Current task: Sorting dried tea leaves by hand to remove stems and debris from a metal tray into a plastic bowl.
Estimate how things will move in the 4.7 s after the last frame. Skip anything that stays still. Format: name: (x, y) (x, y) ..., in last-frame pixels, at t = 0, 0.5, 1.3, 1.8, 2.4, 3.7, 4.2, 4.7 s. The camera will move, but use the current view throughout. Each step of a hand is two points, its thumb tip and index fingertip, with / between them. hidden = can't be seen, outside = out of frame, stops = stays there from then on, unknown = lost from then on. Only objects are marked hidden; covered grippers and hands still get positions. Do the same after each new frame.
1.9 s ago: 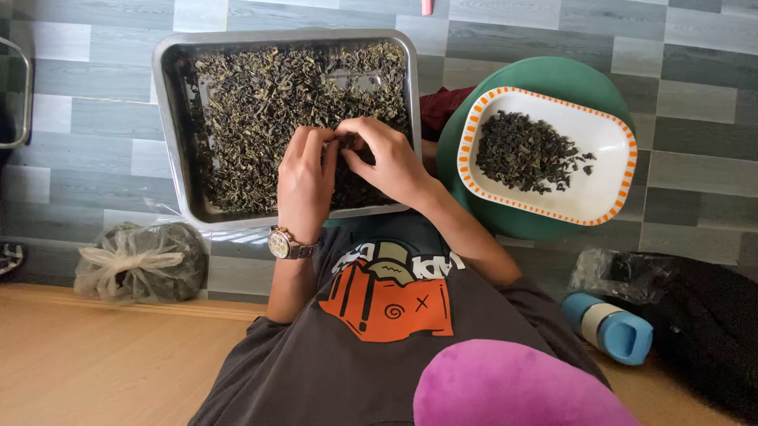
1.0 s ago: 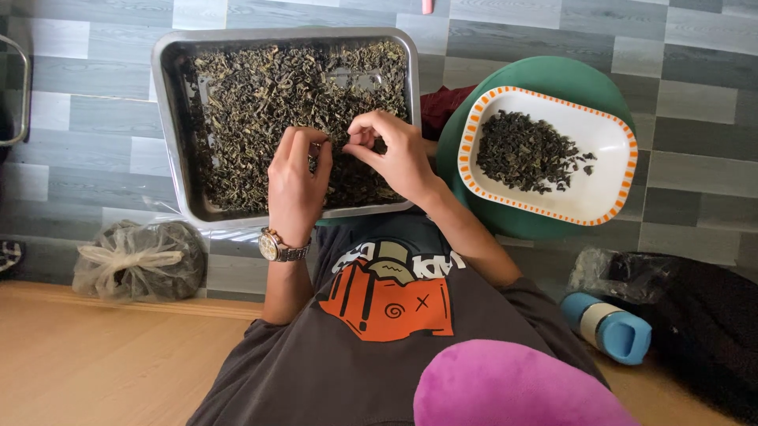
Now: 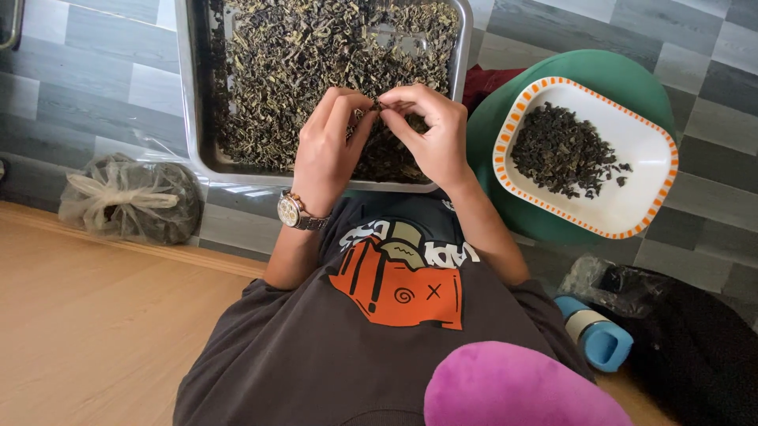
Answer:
left hand: (371, 111)/(370, 106) (374, 120)/(365, 118) (361, 112)/(348, 116) (360, 110)/(348, 113) (360, 113)/(348, 116) (361, 113)/(348, 113) (361, 113)/(349, 114) (346, 106)/(347, 92)
right hand: (384, 106)/(380, 97) (392, 110)/(388, 109) (370, 79)/(360, 70) (370, 87)/(355, 66) (366, 78)/(355, 76) (374, 83)/(360, 73) (368, 82)/(368, 79) (448, 116)/(457, 111)

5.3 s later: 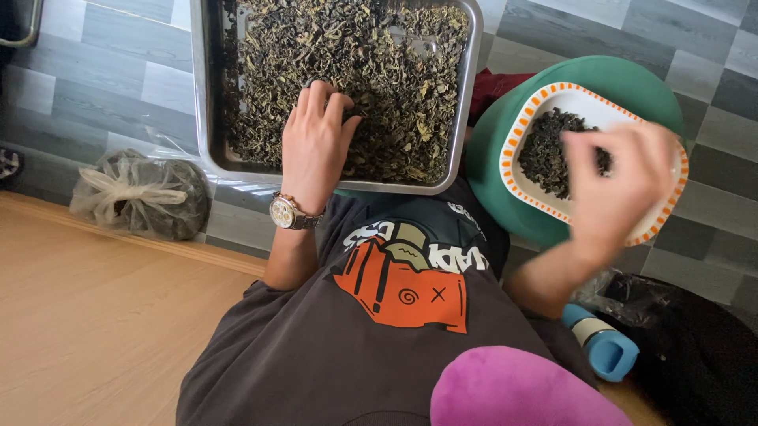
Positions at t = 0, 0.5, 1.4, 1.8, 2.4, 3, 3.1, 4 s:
left hand: (356, 118)/(344, 107) (356, 121)/(343, 108) (377, 134)/(358, 119) (369, 128)/(361, 122) (351, 120)/(346, 121) (341, 115)/(336, 117) (341, 115)/(336, 115) (352, 122)/(337, 126)
right hand: (573, 124)/(583, 141) (377, 98)/(362, 78) (381, 94)/(380, 97) (427, 114)/(424, 115) (659, 157)/(659, 150) (376, 130)/(371, 102) (370, 129)/(368, 105) (578, 140)/(574, 145)

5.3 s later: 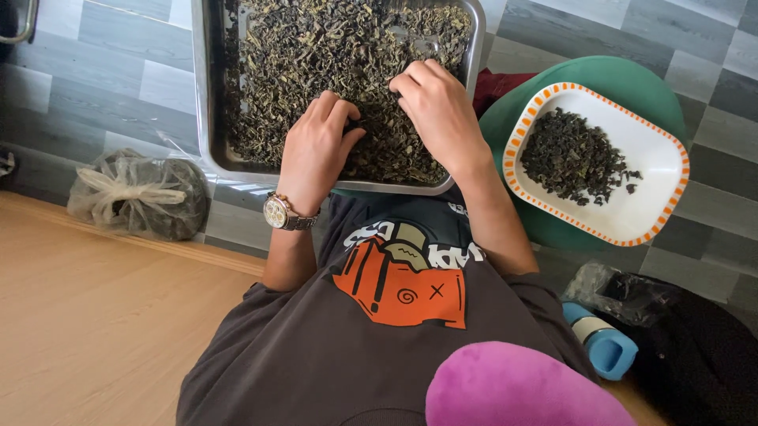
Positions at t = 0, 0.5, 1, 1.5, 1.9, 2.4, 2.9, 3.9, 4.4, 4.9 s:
dried tea leaf with stem: hidden hidden hidden (388, 110) (386, 111) (386, 110) (388, 111) (372, 113) (374, 109) (380, 109)
left hand: (360, 130)/(351, 119) (363, 127)/(351, 119) (387, 127)/(379, 98) (381, 118)/(382, 106) (378, 115)/(378, 105) (375, 113)/(376, 110) (377, 111)/(380, 108) (367, 117)/(369, 107) (371, 112)/(370, 98) (369, 110)/(371, 100)
right hand: (404, 98)/(395, 88) (393, 92)/(390, 82) (398, 102)/(394, 101) (388, 120)/(391, 111) (388, 122)/(393, 112) (389, 120)/(395, 112) (396, 112)/(399, 112) (382, 113)/(380, 105) (383, 105)/(370, 100) (392, 105)/(385, 101)

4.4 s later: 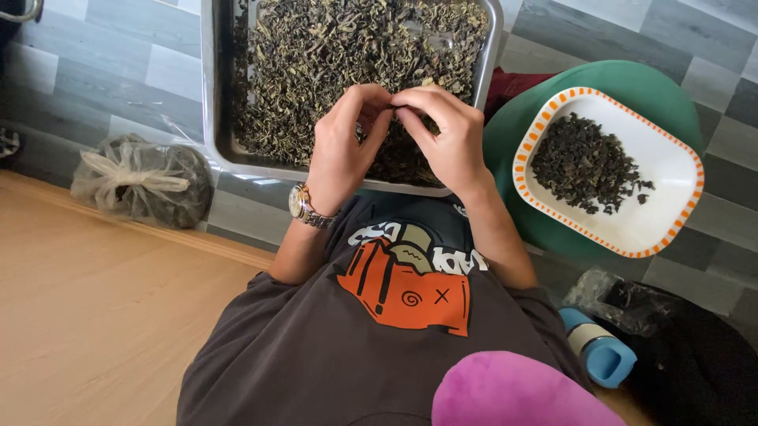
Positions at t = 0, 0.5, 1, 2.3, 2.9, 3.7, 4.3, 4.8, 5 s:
left hand: (388, 109)/(388, 96) (387, 108)/(390, 97) (373, 103)/(379, 98) (373, 150)/(363, 104) (380, 133)/(372, 78) (378, 117)/(374, 73) (364, 110)/(365, 96) (381, 113)/(376, 98) (384, 121)/(382, 98)
right hand: (401, 103)/(389, 97) (411, 104)/(404, 99) (600, 128)/(592, 130) (413, 154)/(415, 102) (399, 131)/(392, 84) (397, 116)/(390, 65) (409, 117)/(414, 77) (410, 101)/(411, 89) (412, 98)/(411, 88)

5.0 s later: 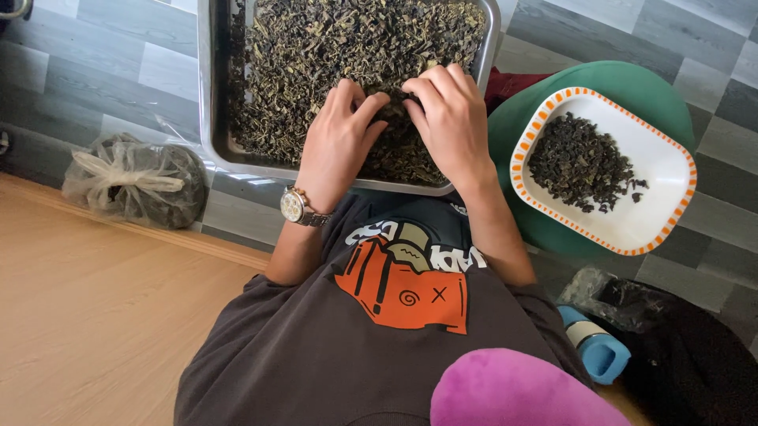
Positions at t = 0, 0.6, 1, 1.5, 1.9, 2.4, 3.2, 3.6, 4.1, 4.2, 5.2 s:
small clump of dried tea leaves: hidden hidden hidden hidden hidden hidden (382, 104) (393, 98) (385, 104) (385, 104) (398, 103)
left hand: (381, 121)/(379, 98) (351, 105)/(355, 102) (370, 122)/(360, 101) (371, 120)/(368, 91) (375, 122)/(376, 96) (375, 118)/(378, 99) (379, 109)/(384, 98) (381, 108)/(383, 95) (383, 108)/(388, 89) (382, 107)/(389, 87) (390, 111)/(396, 104)
right hand: (408, 98)/(408, 88) (405, 102)/(408, 94) (415, 101)/(424, 106) (414, 103)/(423, 104) (413, 103)/(423, 102) (409, 113)/(412, 101) (381, 101)/(396, 99) (398, 101)/(400, 86) stops

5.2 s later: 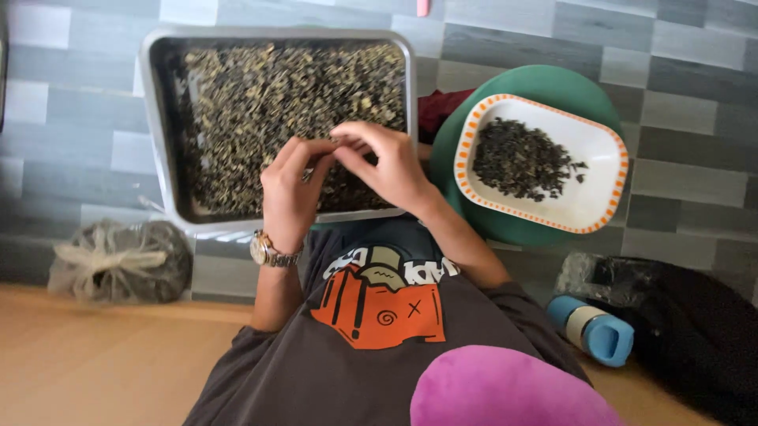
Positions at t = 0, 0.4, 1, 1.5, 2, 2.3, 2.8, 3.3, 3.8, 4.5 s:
left hand: (332, 153)/(335, 146) (339, 157)/(342, 151) (337, 153)/(344, 143) (338, 152)/(336, 143) (336, 152)/(340, 147) (330, 150)/(331, 150) (344, 154)/(349, 153) (334, 151)/(340, 148) (335, 151)/(342, 148) (361, 163)/(358, 155)
right hand: (334, 144)/(331, 131) (337, 153)/(337, 146) (345, 149)/(344, 139) (349, 146)/(349, 140) (343, 150)/(340, 136) (337, 155)/(333, 142) (352, 147)/(349, 142) (550, 158)/(536, 155) (488, 149)/(499, 160) (363, 163)/(363, 158)

